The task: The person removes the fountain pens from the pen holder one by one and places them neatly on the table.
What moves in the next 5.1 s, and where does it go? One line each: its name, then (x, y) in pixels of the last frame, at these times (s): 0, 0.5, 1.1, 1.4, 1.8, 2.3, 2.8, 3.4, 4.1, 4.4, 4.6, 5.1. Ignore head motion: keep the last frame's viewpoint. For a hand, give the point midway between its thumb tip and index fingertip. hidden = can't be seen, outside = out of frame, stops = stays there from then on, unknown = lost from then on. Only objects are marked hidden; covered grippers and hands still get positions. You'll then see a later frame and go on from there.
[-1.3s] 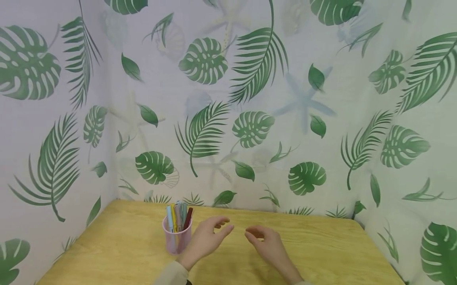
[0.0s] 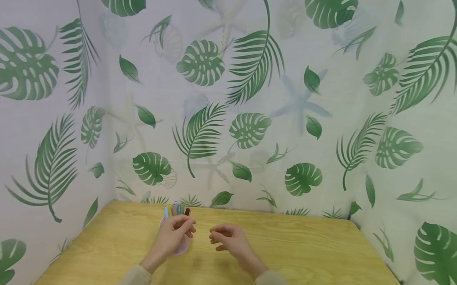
dark red fountain pen: (187, 211) (187, 211) (187, 211) (187, 211) (187, 211) (186, 220) (185, 222) (189, 220) (199, 208) (203, 210) (207, 218) (214, 236)
left hand: (206, 215) (190, 213) (183, 214) (180, 218) (179, 223) (179, 226) stops
right hand: (220, 223) (213, 218) (207, 212) (204, 208) (201, 205) (200, 207) (198, 207) (202, 201) (218, 188) (218, 189) (219, 194) (222, 210)

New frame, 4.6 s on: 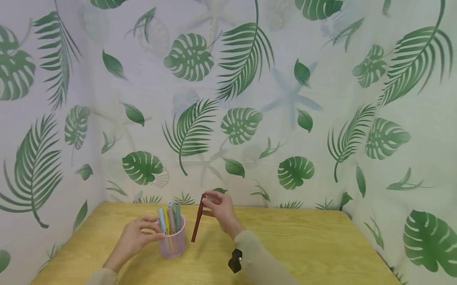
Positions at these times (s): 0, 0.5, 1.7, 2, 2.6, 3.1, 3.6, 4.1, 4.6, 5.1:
dark red fountain pen: (199, 218) (207, 235) (207, 244) stops
right hand: (213, 191) (216, 207) (216, 216) (217, 217) (217, 217) (218, 217) (218, 218) (218, 220) (218, 221) (219, 217)

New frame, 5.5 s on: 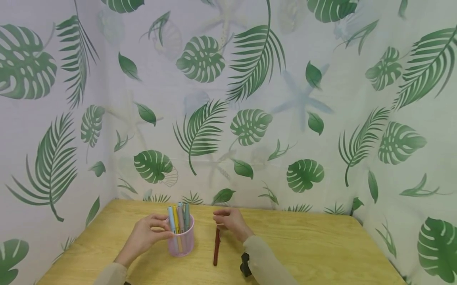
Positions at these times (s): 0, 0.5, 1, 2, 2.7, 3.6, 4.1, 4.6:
sage green fountain pen: (187, 219) (187, 219) (187, 219) (187, 219) (188, 220) (192, 214) (196, 209) (200, 205)
right hand: (222, 210) (211, 205) (204, 203) (199, 202) (198, 201) (204, 193) (210, 187) (217, 182)

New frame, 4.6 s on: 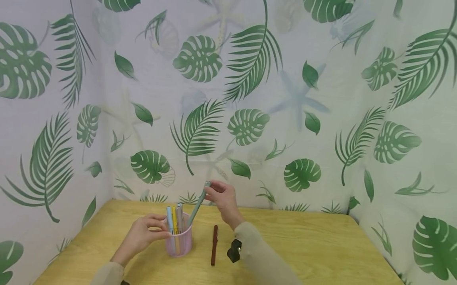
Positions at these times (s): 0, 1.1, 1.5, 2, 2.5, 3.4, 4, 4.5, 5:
sage green fountain pen: (198, 205) (226, 221) (230, 230) (231, 240) (229, 245) (230, 247) (230, 247) stops
right hand: (214, 182) (234, 195) (236, 202) (237, 212) (235, 219) (235, 221) (235, 221) (239, 217) (234, 208)

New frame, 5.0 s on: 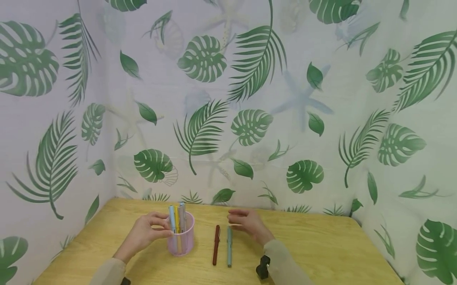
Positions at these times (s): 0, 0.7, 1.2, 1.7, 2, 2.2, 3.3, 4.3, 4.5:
pale gray fountain pen: (182, 220) (182, 220) (182, 220) (182, 220) (182, 220) (183, 220) (182, 220) (190, 217) (192, 213)
right hand: (236, 208) (218, 209) (206, 208) (200, 205) (197, 205) (196, 206) (193, 204) (202, 197) (204, 193)

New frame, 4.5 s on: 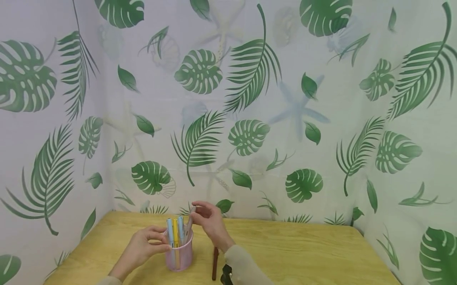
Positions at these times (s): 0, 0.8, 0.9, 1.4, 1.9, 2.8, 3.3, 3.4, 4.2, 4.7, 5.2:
pale gray fountain pen: (190, 224) (206, 222) (210, 224) (230, 238) (240, 250) (243, 258) stops
right hand: (202, 203) (217, 195) (221, 198) (236, 211) (245, 220) (246, 230) (245, 232) (245, 233) (246, 235) (247, 230) (242, 223)

